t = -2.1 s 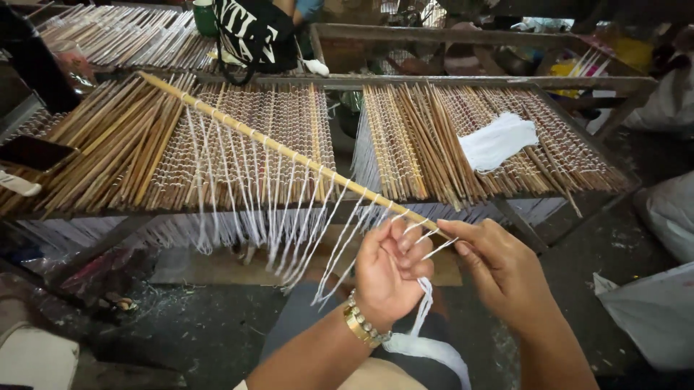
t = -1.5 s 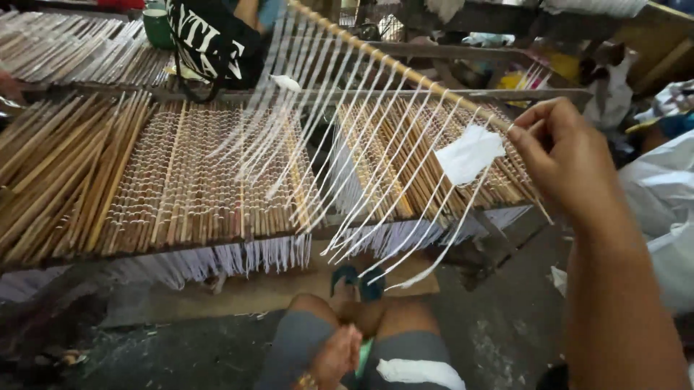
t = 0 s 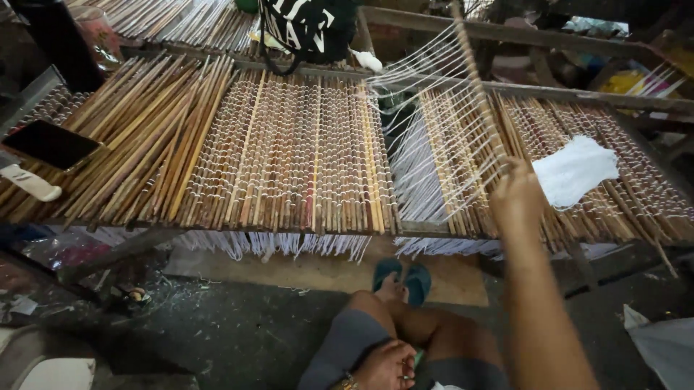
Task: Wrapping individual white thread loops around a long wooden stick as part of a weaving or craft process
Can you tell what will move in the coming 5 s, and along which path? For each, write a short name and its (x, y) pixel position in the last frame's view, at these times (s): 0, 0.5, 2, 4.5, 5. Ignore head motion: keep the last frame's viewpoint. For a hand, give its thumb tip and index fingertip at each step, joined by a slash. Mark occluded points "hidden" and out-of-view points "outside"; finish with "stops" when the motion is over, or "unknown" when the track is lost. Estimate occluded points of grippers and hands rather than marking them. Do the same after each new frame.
yellowish wooden stick with white threads: (479, 87) (502, 86) (441, 157) hidden hidden
brown wooden stick: hidden hidden hidden outside (605, 376)
bundle of white thread loops: (447, 387) (447, 387) (447, 387) (474, 386) (476, 340)
left hand: (408, 340)/(412, 352) (409, 342)/(412, 352) (401, 349)/(404, 355) (431, 340)/(425, 324) (473, 305)/(486, 325)
right hand: (505, 181)/(500, 167) (516, 172)/(514, 159) (486, 197)/(483, 191) unknown

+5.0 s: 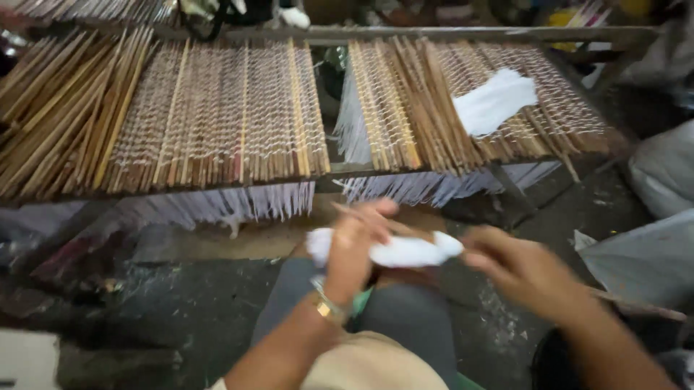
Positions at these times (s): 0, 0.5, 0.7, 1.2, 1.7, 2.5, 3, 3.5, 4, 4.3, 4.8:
brown wooden stick: (477, 251) (407, 227) (422, 229) (428, 221) (415, 216) (420, 219) (443, 220) (430, 213) (435, 207) (432, 199) (453, 128)
bundle of white thread loops: (390, 251) (437, 277) (431, 269) (433, 269) (421, 266) (424, 274) (437, 262) (429, 265) (416, 243) (428, 255) (466, 207)
left hand: (363, 210)/(383, 228) (431, 247)/(430, 250) (437, 245)/(423, 259) (382, 218)/(397, 223) (423, 223)/(413, 234) (427, 234)/(427, 226) (375, 205)/(383, 211) (371, 193)/(381, 208) (279, 173)/(287, 180) (288, 175)/(293, 188) (293, 245)/(297, 256)
right hand: (469, 262)/(464, 253) (467, 238)/(449, 233) (468, 238)/(463, 240) (454, 238)/(456, 231) (449, 235)/(448, 232) (447, 233)/(455, 232) (476, 234)/(463, 220) (447, 226)/(445, 218) (454, 216)/(457, 215) (452, 208)/(458, 206) (508, 150)/(513, 152)

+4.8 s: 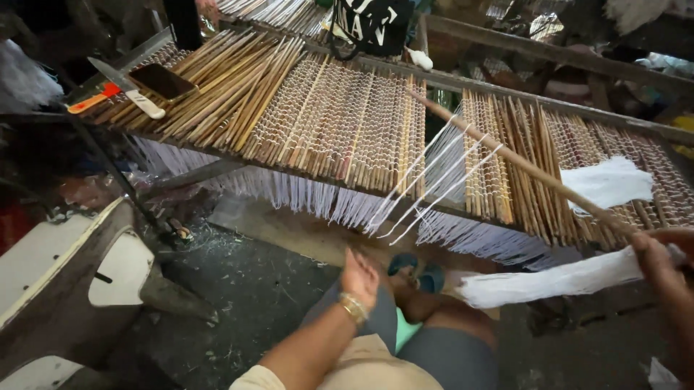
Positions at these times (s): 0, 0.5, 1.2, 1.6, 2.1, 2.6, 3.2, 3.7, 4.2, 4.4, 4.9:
brown wooden stick: (575, 198) (484, 243) (452, 224) (453, 224) (455, 221) (458, 229) (456, 215) (493, 242) (504, 241) (523, 217) (502, 224)
bundle of white thread loops: (564, 278) (485, 306) (492, 317) (488, 314) (490, 308) (491, 318) (493, 314) (494, 324) (514, 317) (540, 311) (530, 306)
left hand: (363, 257)/(364, 267) (467, 230)/(484, 233) (497, 268)/(487, 274) (512, 280)/(501, 282) (480, 251)/(486, 264) (473, 245)/(473, 248) (462, 233)/(466, 252) (408, 190)/(407, 207) (424, 200)/(420, 216) (369, 219)/(376, 244) (499, 267)/(510, 266)
right hand: (635, 236)/(637, 240) (538, 286)/(527, 273) (531, 291)/(536, 289) (529, 290)/(538, 288) (533, 286)/(535, 284) (548, 296)/(547, 279) (537, 283)/(536, 276) (551, 290)/(551, 293) (574, 290)/(579, 290) (611, 276)/(613, 271) (574, 289)/(572, 274)

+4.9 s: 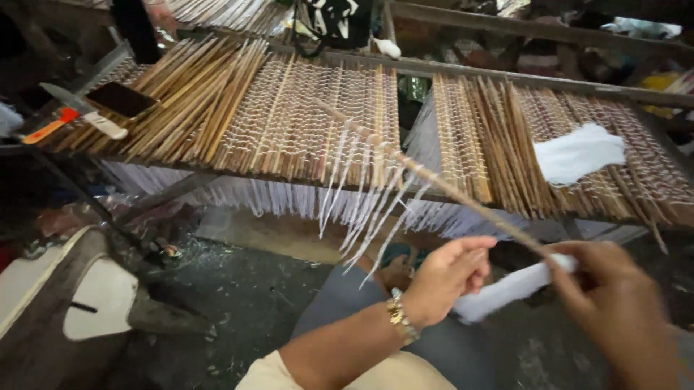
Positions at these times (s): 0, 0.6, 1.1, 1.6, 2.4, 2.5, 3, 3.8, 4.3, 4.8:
brown wooden stick: (477, 208) (419, 200) (406, 189) (391, 173) (391, 177) (390, 182) (396, 184) (390, 179) (412, 199) (471, 180)
bundle of white thread loops: (512, 287) (485, 308) (476, 305) (489, 305) (490, 306) (489, 305) (480, 304) (479, 305) (477, 309) (540, 293)
left hand: (478, 252)/(489, 249) (488, 262)/(495, 271) (474, 249)/(479, 264) (502, 274)/(505, 276) (511, 282)/(502, 275) (505, 283)/(505, 279) (474, 256)/(477, 251) (443, 228)/(444, 248) (383, 192)/(386, 207) (354, 243)/(362, 262)
right hand: (551, 266)/(549, 251) (527, 279)/(523, 280) (525, 278)/(523, 272) (525, 278)/(521, 265) (539, 275)/(524, 266) (540, 276)/(523, 266) (543, 277)/(526, 265) (522, 272)/(519, 268) (534, 270)/(535, 270) (606, 257)/(612, 251)

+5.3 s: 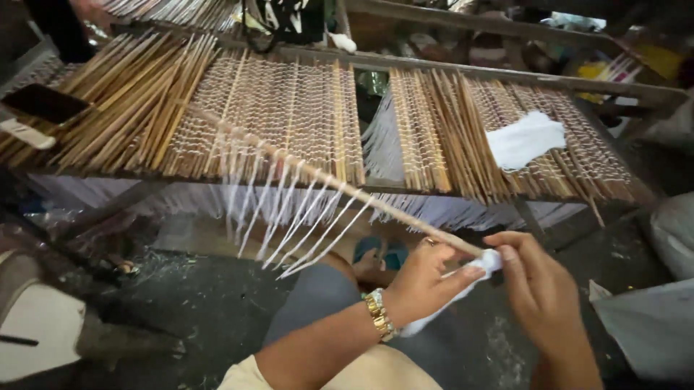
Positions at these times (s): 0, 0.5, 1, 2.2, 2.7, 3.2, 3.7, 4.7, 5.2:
brown wooden stick: (358, 195) (318, 179) (323, 174) (320, 148) (340, 164) (339, 155) (341, 150) (365, 167) (386, 149)
bundle of white thread loops: (455, 290) (449, 291) (450, 289) (459, 281) (457, 295) (460, 281) (456, 291) (460, 275) (481, 266)
left hand: (475, 266)/(478, 259) (456, 267)/(462, 266) (454, 266)/(452, 266) (463, 261)/(469, 264) (423, 233)/(432, 232) (414, 214)/(421, 239) (442, 233)/(434, 228) (386, 200)/(394, 224) (413, 286)/(404, 294)
right hand: (509, 250)/(492, 244) (476, 262)/(477, 262) (493, 257)/(474, 258) (491, 261)/(477, 250) (509, 260)/(487, 246) (481, 253)/(475, 249) (489, 249)/(482, 247) (500, 236)/(497, 235) (520, 221)/(516, 213)

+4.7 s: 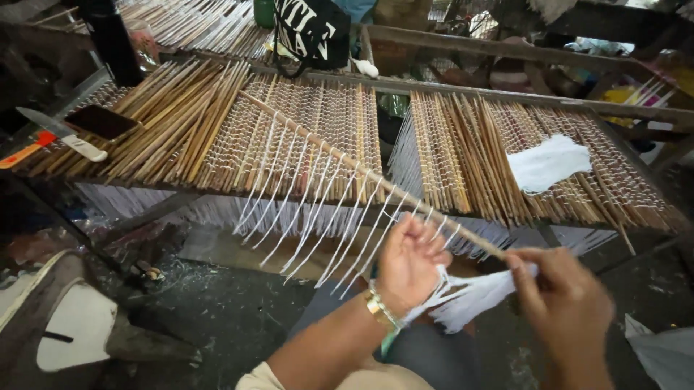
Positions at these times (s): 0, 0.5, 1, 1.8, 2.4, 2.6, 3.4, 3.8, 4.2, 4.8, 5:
brown wooden stick: (385, 184) (406, 168) (318, 168) (334, 157) (318, 156) (328, 158) (266, 177) (233, 203) (257, 201) (275, 175) (292, 175)
bundle of white thread loops: (477, 295) (500, 285) (448, 307) (455, 313) (461, 314) (464, 311) (442, 310) (463, 340) (481, 368) (478, 353) (478, 353)
left hand: (404, 216)/(411, 240) (429, 304)/(420, 312) (463, 270)/(468, 254) (454, 262)/(458, 264) (475, 288)/(471, 278) (473, 281)/(477, 281) (387, 247)/(399, 244) (317, 234)/(331, 231) (366, 256)/(378, 252) (441, 274)/(453, 277) (448, 284)/(452, 275)
right hand: (518, 256)/(515, 256) (539, 242)/(535, 234) (503, 277)/(481, 270) (504, 276)/(489, 265) (506, 276)/(486, 268) (502, 278)/(485, 268) (508, 296)/(499, 284) (608, 346)/(607, 334) (415, 347)/(416, 337) (464, 286)/(450, 271) (473, 276)/(463, 263)

